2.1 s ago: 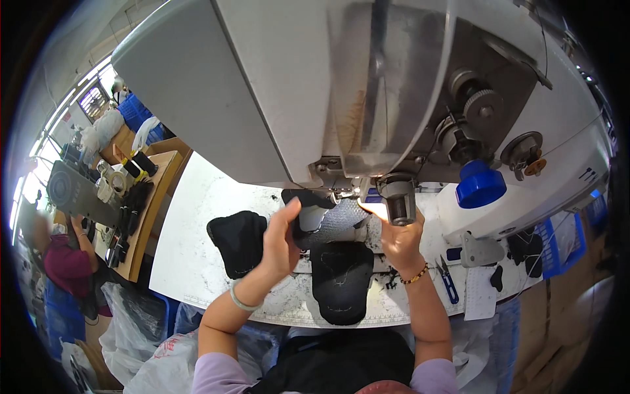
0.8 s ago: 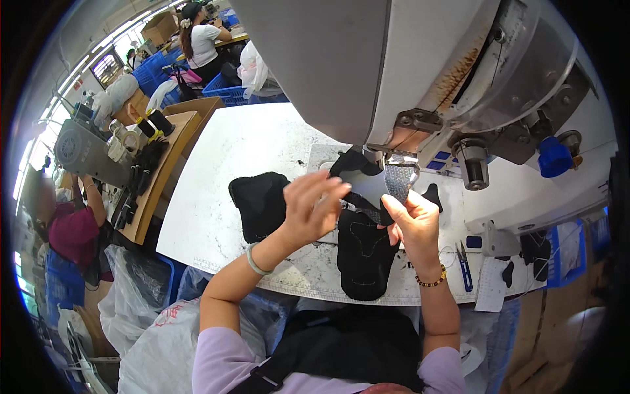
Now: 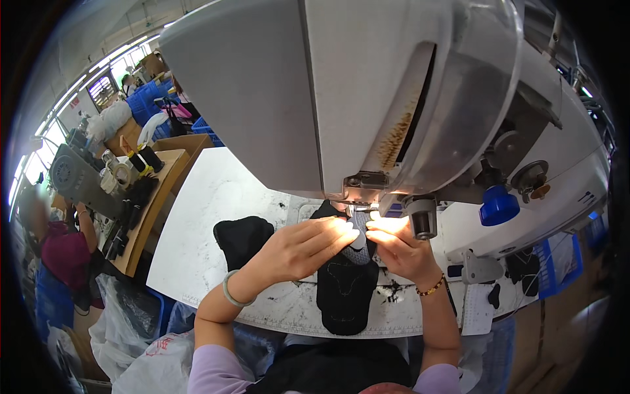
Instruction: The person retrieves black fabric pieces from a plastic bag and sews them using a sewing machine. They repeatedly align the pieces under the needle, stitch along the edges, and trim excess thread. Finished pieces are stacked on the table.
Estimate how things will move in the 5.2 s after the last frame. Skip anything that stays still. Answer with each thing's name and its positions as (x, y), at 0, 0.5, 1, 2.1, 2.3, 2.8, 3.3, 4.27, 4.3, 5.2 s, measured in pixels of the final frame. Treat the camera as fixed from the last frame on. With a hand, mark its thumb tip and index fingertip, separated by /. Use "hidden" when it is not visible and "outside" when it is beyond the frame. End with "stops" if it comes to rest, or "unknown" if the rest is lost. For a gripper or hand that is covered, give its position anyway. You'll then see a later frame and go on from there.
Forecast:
black mesh shoe tongue with patch: (348, 232) (347, 230) (344, 220) (351, 219) (351, 222) (346, 237) (349, 234) (344, 216) (345, 216) (350, 223)
left hand: (330, 247)/(351, 232) (325, 232)/(344, 219) (326, 218)/(334, 210) (328, 235)/(343, 221) (333, 241)/(345, 227) (321, 245)/(345, 223) (330, 245)/(347, 224) (317, 222)/(335, 209) (316, 223)/(335, 210) (336, 246)/(343, 222)
right hand: (383, 243)/(372, 238) (370, 240)/(364, 232) (367, 236)/(366, 223) (363, 237)/(364, 227) (367, 231)/(367, 221) (363, 245)/(369, 237) (362, 259)/(363, 256) (360, 239)/(360, 227) stops

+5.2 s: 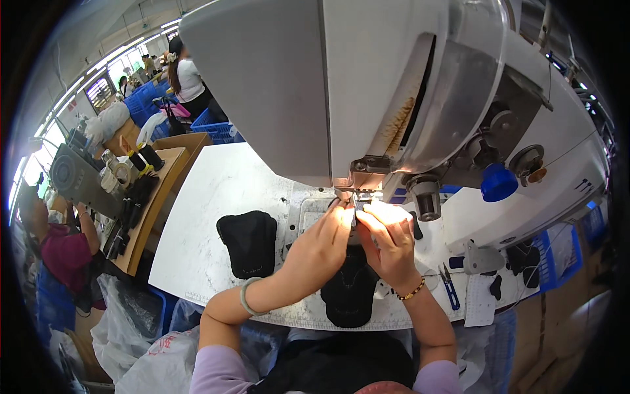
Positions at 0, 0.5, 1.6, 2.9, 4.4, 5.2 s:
black mesh shoe tongue with patch: (352, 215) (332, 231) (358, 234) (346, 221) (248, 241) (248, 241)
black mesh shoe tongue: (349, 282) (349, 282) (349, 282) (349, 282) (344, 266) (348, 265)
small black fabric patch: hidden hidden hidden hidden (355, 278) (353, 248)
left hand: (339, 238)/(346, 214) (332, 208)/(342, 198) (349, 227)/(349, 212) (327, 194)/(333, 188) (332, 251)/(335, 243) (351, 253)/(357, 248)
right hand: (359, 230)/(360, 215) (360, 237)/(357, 225) (391, 230)/(381, 222) (424, 198)/(424, 186) (363, 280)/(364, 272) (362, 246)/(380, 246)

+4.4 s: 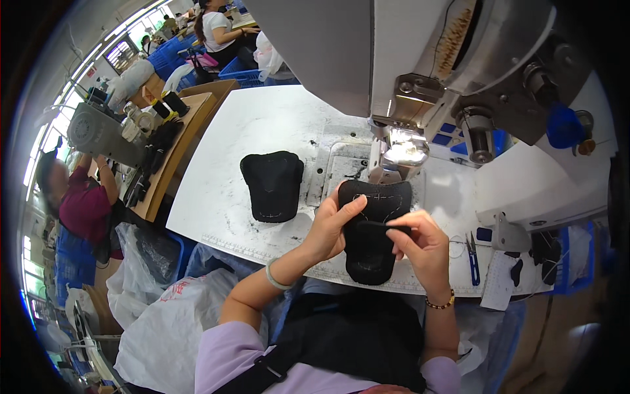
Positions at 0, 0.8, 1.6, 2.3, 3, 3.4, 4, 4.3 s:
black mesh shoe tongue: (374, 212) (381, 212) (390, 212) (383, 200) (393, 163) (397, 161) (390, 150) (393, 153)
small black fabric patch: (382, 230) (384, 197) (383, 195) (361, 176) (368, 148) (371, 150) (368, 147) (365, 149)
left hand: (360, 197)/(364, 190) (381, 202)/(387, 198) (382, 200)/(384, 198) (357, 179)/(363, 176) (373, 141)/(378, 137) (373, 149)/(377, 149) (370, 137)/(377, 132) (367, 142)/(371, 135)
right hand: (390, 234)/(392, 225) (393, 196)/(412, 199) (393, 193)/(410, 196) (387, 217)/(369, 210) (384, 190)/(388, 161) (392, 191)/(391, 168) (414, 187)/(396, 163) (416, 187)/(400, 166)

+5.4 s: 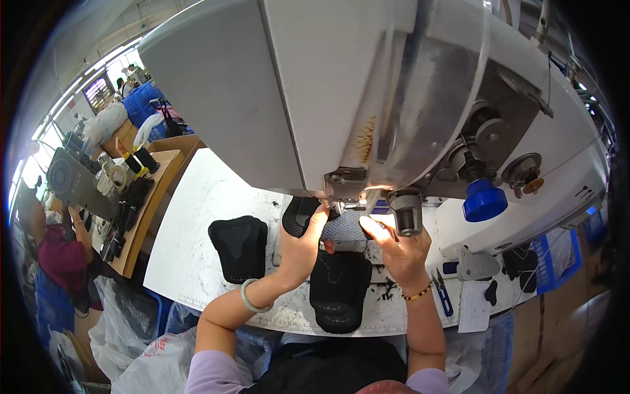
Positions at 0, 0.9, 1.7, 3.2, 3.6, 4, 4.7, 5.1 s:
black mesh shoe tongue: (330, 223) (331, 223) (335, 227) (337, 225) (337, 220) (342, 221) (344, 218) (319, 230)
small black fabric patch: (310, 214) (323, 227) (332, 227) hidden hidden hidden hidden (316, 228)
left hand: (324, 204)/(331, 212) (329, 215)/(330, 205) (295, 246)/(296, 239) (319, 220)/(332, 210) (320, 216)/(328, 210) (317, 220)/(334, 213) (323, 233)/(337, 220) (312, 232)/(330, 211)
right hand: (384, 231)/(367, 224) (384, 223)/(383, 215) (363, 242)/(354, 240) (359, 238)/(349, 227) (358, 228)/(356, 216) (352, 238)/(355, 230) (358, 228)/(359, 218) (358, 225)/(358, 214)

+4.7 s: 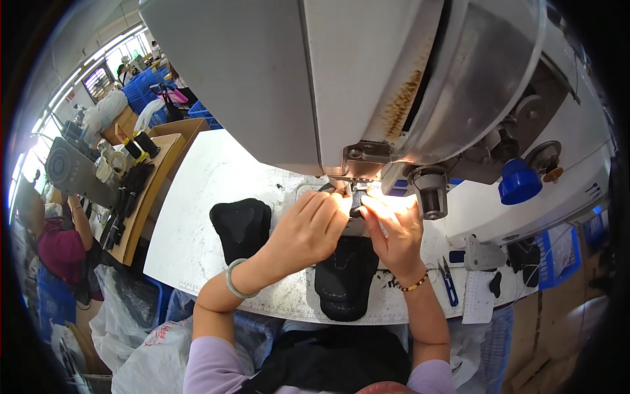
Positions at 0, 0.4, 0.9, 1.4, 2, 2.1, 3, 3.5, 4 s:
black mesh shoe tongue: (352, 202) (326, 213) (350, 221) (349, 213) (341, 204) (341, 204) (340, 206) (328, 219) (333, 223)
small black fabric patch: hidden (323, 211) (351, 223) (349, 211) hidden hidden hidden (331, 211) (337, 217)
left hand: (330, 217)/(346, 203) (318, 215)/(338, 194) (329, 231)/(348, 209) (325, 225)/(345, 200) (317, 203)/(332, 189) (316, 201)/(332, 188) (327, 225)/(339, 199) (327, 193)/(338, 186) (328, 203)/(332, 193)
right hand: (367, 213)/(368, 202) (366, 210)/(367, 198) (361, 240)/(361, 233) (368, 229)/(366, 223) (364, 221)/(363, 211) (364, 221)/(363, 210) (359, 220)/(361, 208) (355, 231)/(348, 219) (367, 232)/(353, 225)

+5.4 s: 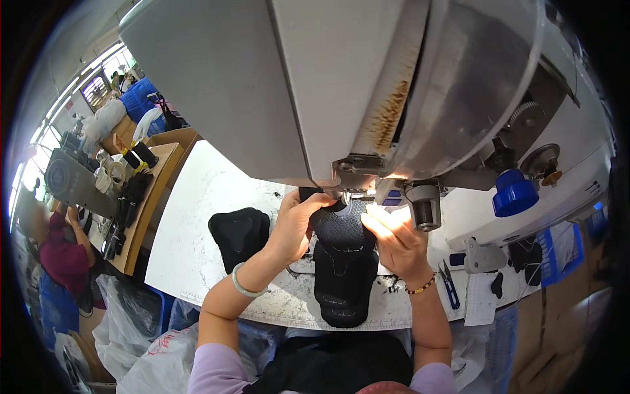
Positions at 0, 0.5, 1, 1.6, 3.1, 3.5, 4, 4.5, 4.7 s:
black mesh shoe tongue: (341, 220) (342, 219) (244, 234) (248, 226) hidden hidden hidden hidden hidden
small black fabric patch: (330, 203) (329, 199) (241, 222) (247, 216) hidden hidden hidden hidden hidden
stack of black shoe tongues with patches: (239, 239) (239, 239) (239, 239) (263, 236) (262, 252) (267, 252) (221, 260) (186, 277) (102, 301)
thin pale elastic band: hidden hidden hidden (431, 269) (273, 237) (276, 250) (232, 266) (215, 239) (132, 222)
left hand: (326, 194)/(333, 192) (324, 194)/(330, 189) (230, 226)/(230, 227) (244, 222)/(236, 222) (288, 256)/(264, 218) (285, 252)/(277, 223) (248, 269)/(236, 228) (206, 249)/(216, 233) (121, 245)/(132, 228)
right hand: (383, 229)/(368, 221) (414, 209)/(415, 199) (436, 227)/(435, 216) (425, 284)/(429, 283) (286, 254)/(268, 218) (287, 263)/(258, 218) (263, 269)/(254, 205) (278, 235)/(267, 224) (274, 264)/(263, 261)

